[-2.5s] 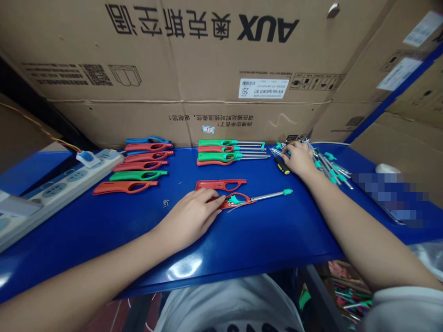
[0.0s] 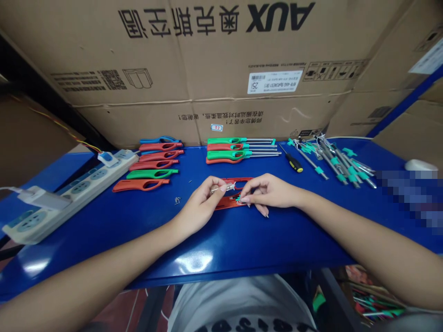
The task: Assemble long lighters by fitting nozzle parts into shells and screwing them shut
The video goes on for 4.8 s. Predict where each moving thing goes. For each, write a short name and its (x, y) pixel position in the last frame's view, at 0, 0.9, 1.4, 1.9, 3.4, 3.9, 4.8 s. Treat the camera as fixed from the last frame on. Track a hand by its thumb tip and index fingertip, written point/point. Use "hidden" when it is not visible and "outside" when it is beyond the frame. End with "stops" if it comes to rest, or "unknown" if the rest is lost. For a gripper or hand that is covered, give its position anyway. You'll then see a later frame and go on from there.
small silver igniter piece: (226, 187) (229, 194) (229, 194) (229, 193) (233, 193) stops
left hand: (228, 185)/(225, 190) (236, 196)/(236, 196) (236, 194)/(237, 196) (236, 194)/(236, 202) stops
right hand: (242, 201)/(242, 201) (243, 192)/(242, 198) (242, 190)/(247, 194) (242, 189)/(246, 193) (242, 190)/(245, 194) (242, 190)/(245, 194) (238, 191)/(243, 194)

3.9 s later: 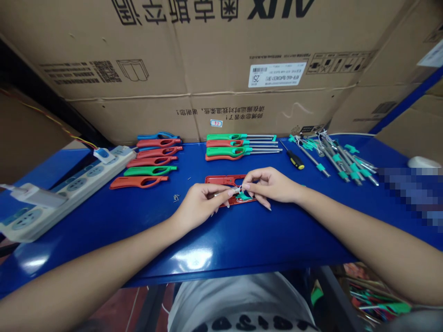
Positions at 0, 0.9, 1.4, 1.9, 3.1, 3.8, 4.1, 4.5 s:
left hand: (236, 192)/(237, 197) (235, 191)/(236, 199) (236, 195)/(236, 188) (235, 194)/(238, 191) (237, 196)/(239, 195) (229, 201)/(230, 199) stops
right hand: (242, 187)/(245, 191) (238, 188)/(243, 191) (239, 182)/(245, 188) (238, 186)/(244, 189) (238, 189)/(245, 190) (243, 172)/(243, 177) stops

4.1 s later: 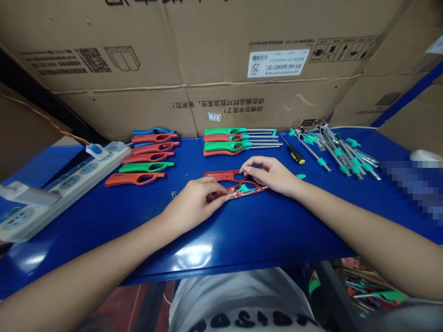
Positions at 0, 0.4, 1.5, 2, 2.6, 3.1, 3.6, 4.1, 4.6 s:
left hand: (228, 197)/(229, 197) (227, 197)/(231, 195) (229, 198)/(233, 196) (228, 198)/(232, 196) (231, 198)/(231, 197) (230, 197)/(231, 197) (228, 196)/(231, 197) (227, 197)/(231, 197) (232, 205)/(242, 196)
right hand: (241, 168)/(242, 173) (241, 169)/(242, 174) (240, 192)/(239, 190) (237, 189)/(239, 188) (238, 192)/(237, 190) (237, 191)/(236, 189) (240, 191)/(237, 189) (241, 187)/(237, 188) (256, 193)/(254, 190)

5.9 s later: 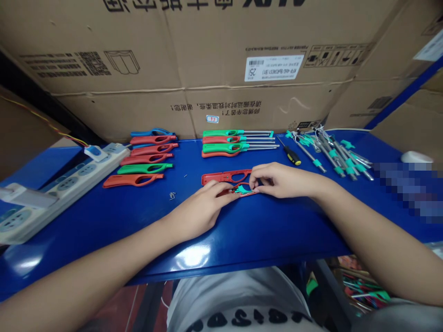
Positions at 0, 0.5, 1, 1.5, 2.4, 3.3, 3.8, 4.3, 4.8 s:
red lighter cover shell: (225, 177) (225, 177) (234, 173) (231, 175) (231, 189) stops
left hand: (221, 203)/(243, 197) (221, 202)/(243, 196) (223, 196)/(238, 190) (217, 184)/(224, 171) (217, 197)/(221, 190) (222, 193)/(224, 183) stops
right hand: (260, 189)/(254, 192) (256, 187)/(252, 188) (253, 177)/(251, 177) (245, 169)/(244, 170) (245, 194)/(239, 183) (248, 188)/(243, 178) (250, 191)/(243, 182) (252, 189)/(240, 180) (248, 189)/(239, 179)

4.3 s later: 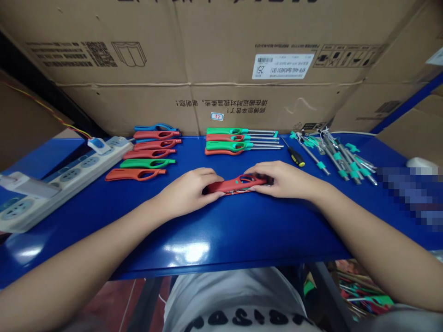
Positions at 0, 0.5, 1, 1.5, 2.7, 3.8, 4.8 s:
right hand: (254, 188)/(243, 179) (251, 188)/(242, 178) (252, 189)/(241, 178) (253, 188)/(253, 180) (257, 188)/(263, 185) (245, 194)/(247, 189) (244, 193)/(236, 186)

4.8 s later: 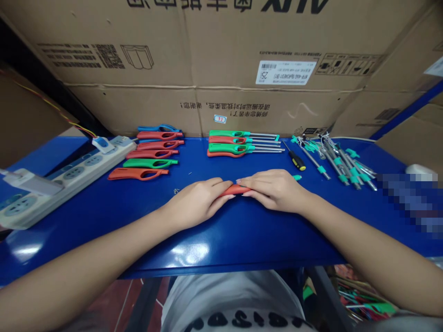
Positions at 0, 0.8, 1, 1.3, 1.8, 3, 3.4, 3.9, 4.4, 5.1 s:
red lighter body with metal nozzle: (237, 190) (237, 187) (236, 186) (236, 188) (228, 175) (233, 184) (232, 186) (231, 186) (232, 189) (246, 190)
red lighter cover shell: (233, 189) (234, 187) (232, 186) (232, 188) (223, 176) (226, 185) (224, 187) (224, 188) (224, 190) (238, 190)
left hand: (233, 198)/(235, 190) (230, 195)/(231, 186) (228, 196)/(226, 190) (228, 196)/(222, 196) (219, 184)/(213, 183) (222, 190)/(227, 177) (224, 193)/(231, 181) (228, 194)/(232, 191) (222, 196)/(228, 187) (226, 199)/(229, 183)
right hand: (246, 195)/(238, 188) (251, 187)/(245, 186) (246, 188)/(242, 185) (248, 186)/(245, 187) (269, 169)/(267, 158) (253, 183)/(249, 177) (250, 186)/(244, 178) (253, 184)/(244, 180) (252, 187)/(243, 184) (264, 190)/(269, 187)

